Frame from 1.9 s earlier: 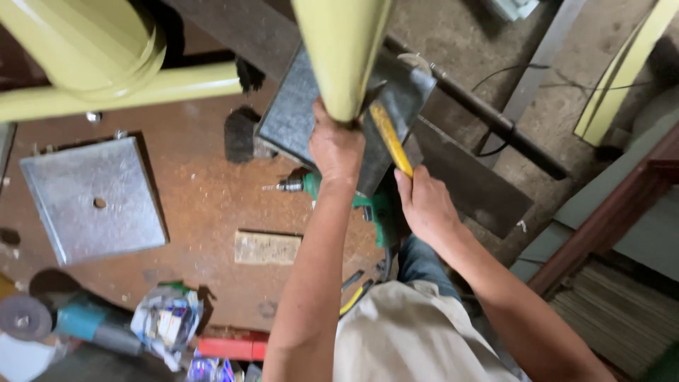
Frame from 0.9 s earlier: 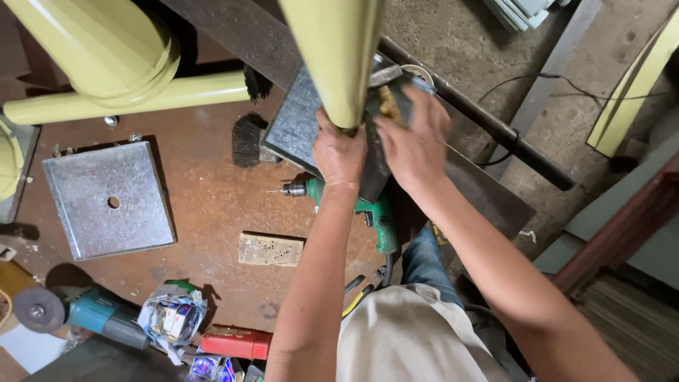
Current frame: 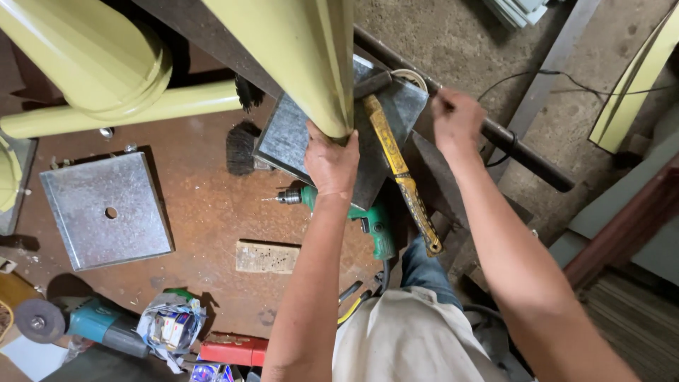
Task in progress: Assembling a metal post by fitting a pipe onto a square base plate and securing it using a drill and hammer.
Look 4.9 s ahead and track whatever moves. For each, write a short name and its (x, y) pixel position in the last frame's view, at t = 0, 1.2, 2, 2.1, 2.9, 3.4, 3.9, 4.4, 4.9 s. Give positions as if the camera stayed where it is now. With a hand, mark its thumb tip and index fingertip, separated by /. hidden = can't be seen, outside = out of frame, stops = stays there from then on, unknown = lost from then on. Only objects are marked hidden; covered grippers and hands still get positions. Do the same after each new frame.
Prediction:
yellow pipe with square metal base plate: (321, 93) (341, 105) (334, 101) (337, 100) (338, 99) (335, 95) (335, 99) (335, 101) (334, 93)
right hand: (435, 107)/(437, 98) (401, 194)/(410, 206) (395, 186)/(407, 197) (402, 188)/(411, 196) (395, 196)/(406, 203) (401, 192)/(412, 200) (396, 189)/(407, 197) (397, 189)/(410, 198) (393, 180)/(403, 190)

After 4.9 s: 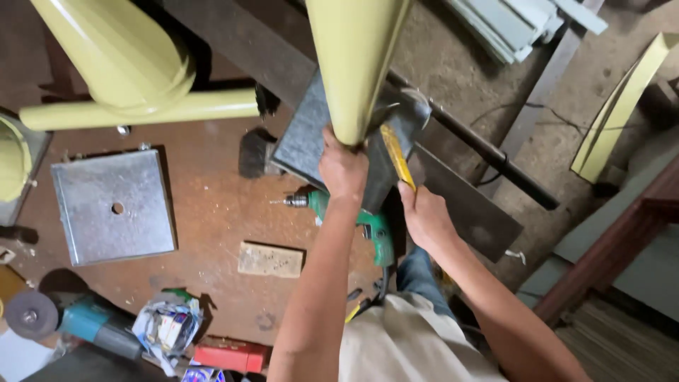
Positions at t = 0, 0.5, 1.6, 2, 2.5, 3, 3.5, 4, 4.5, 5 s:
yellow pipe with square metal base plate: (351, 101) (345, 101) (355, 85) (371, 83) (359, 96) (367, 83) (303, 161) (244, 236) (258, 246) (261, 243)
yellow-handled hammer: (398, 159) (398, 161) (490, 127) hidden hidden hidden (523, 152) (523, 152) hidden hidden
green electric drill: (368, 221) (368, 221) (368, 221) (368, 221) (368, 221) (368, 221) (368, 221) (387, 156) (384, 167) (384, 202)
left hand: (363, 136)/(331, 120) (363, 136)/(332, 119) (394, 108)/(365, 99) (406, 115)/(378, 95) (411, 124)/(386, 103) (421, 115)/(387, 89) (349, 175)/(328, 159) (295, 251)/(279, 238) (295, 257)/(285, 243) (294, 265)/(260, 241)
right hand: (402, 185)/(409, 196) (407, 185)/(414, 199) (474, 132)/(480, 128) (445, 129)/(450, 118) (452, 97)/(459, 87) (446, 101)/(449, 98) (418, 155)/(417, 140) (391, 172)/(417, 151) (384, 186)/(382, 171) (398, 227)/(382, 199)

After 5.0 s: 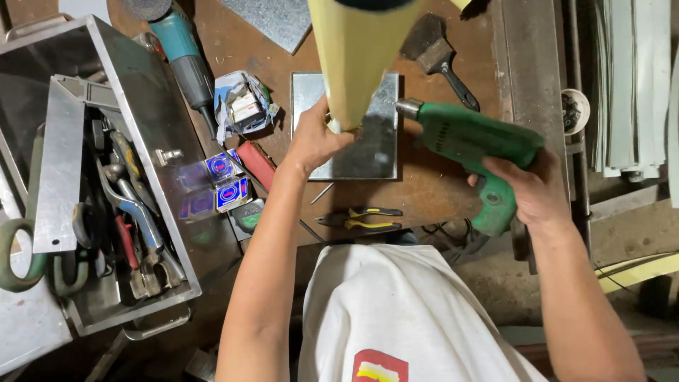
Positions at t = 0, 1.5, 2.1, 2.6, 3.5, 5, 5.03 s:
yellow pipe with square metal base plate: (350, 93) (369, 117) (377, 117) (352, 126) (367, 167) (352, 131) (358, 128)
left hand: (357, 135)/(349, 93) (352, 147)/(339, 111) (298, 163)/(289, 144) (354, 138)/(341, 110) (357, 135)/(352, 112) (358, 103)/(359, 74) (360, 101)/(360, 71)
right hand: (493, 161)/(488, 137) (400, 146)/(405, 121) (345, 144)/(345, 120) (400, 156)/(403, 137) (478, 156)/(482, 159) (347, 129)/(350, 94) (345, 123)/(349, 87)

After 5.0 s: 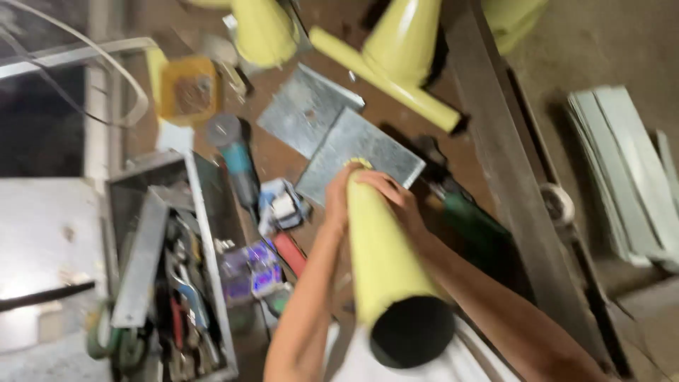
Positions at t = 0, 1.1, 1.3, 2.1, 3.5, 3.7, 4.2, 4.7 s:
yellow pipe with square metal base plate: (369, 212) (360, 205) (344, 176) (378, 147) (368, 136) (371, 142) (396, 143) (383, 148)
left hand: (368, 193)/(365, 173) (369, 199)/(356, 187) (369, 203)/(358, 193) (391, 153)/(389, 147) (390, 150)/(391, 146) (392, 154)/(392, 150) (436, 173)/(416, 155) (427, 171)/(413, 157)
right hand: (359, 208)/(359, 183) (461, 229)/(473, 222) (440, 229)/(450, 220) (434, 219)/(427, 204) (416, 201)/(403, 200) (420, 199)/(409, 200) (434, 196)/(415, 192) (440, 205)/(424, 200)

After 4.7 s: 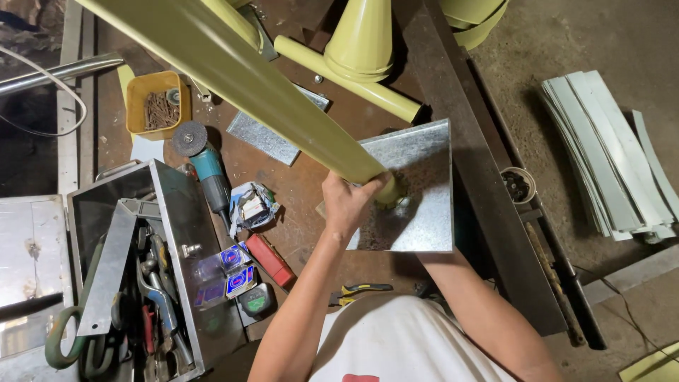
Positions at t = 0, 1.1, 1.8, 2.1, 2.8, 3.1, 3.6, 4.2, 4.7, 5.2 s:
yellow pipe with square metal base plate: (350, 159) (345, 173) (350, 174) (355, 175) (359, 174) (358, 173) (393, 168) (377, 159) (344, 158) (288, 80)
left hand: (383, 178)/(370, 166) (369, 176)/(366, 174) (339, 164)/(352, 168) (346, 163)/(366, 171) (374, 164)/(395, 171) (397, 160)/(414, 164) (401, 162)/(417, 162) (356, 163)/(380, 156) (309, 163)/(332, 148) (286, 139)/(292, 121)
right hand: (417, 211)/(402, 207) (412, 200)/(393, 191) (383, 222)/(377, 197) (383, 227)/(377, 195) (378, 238)/(376, 195) (374, 236)/(369, 204) (405, 225)/(404, 204) (455, 176)/(488, 139) (458, 133)/(467, 157) (394, 17)/(409, 38)

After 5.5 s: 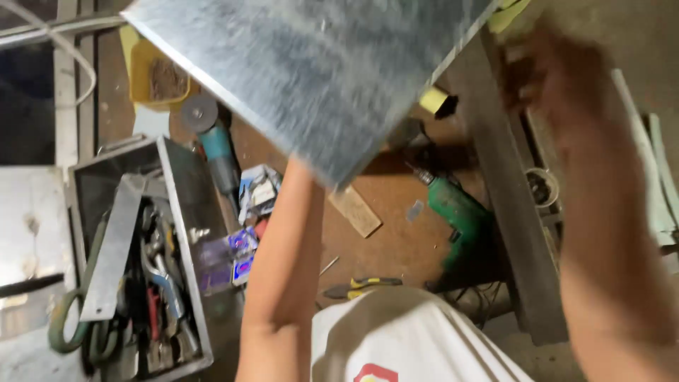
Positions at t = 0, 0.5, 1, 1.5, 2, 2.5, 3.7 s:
yellow pipe with square metal base plate: (324, 58) (335, 43) (369, 104) (400, 149) (385, 142) (377, 139) (367, 162)
left hand: (317, 101)/(323, 82) (323, 99)/(326, 88) (318, 92)/(323, 82) (333, 89)/(336, 82) (373, 41)/(374, 36) (378, 100)/(364, 82) (348, 110)/(369, 117)
right hand: (519, 48)/(501, 62) (476, 140)/(466, 145) (468, 149)/(460, 152) (562, 129)/(553, 124) (490, 174)/(497, 144) (426, 257)/(436, 217) (379, 204)/(367, 137)

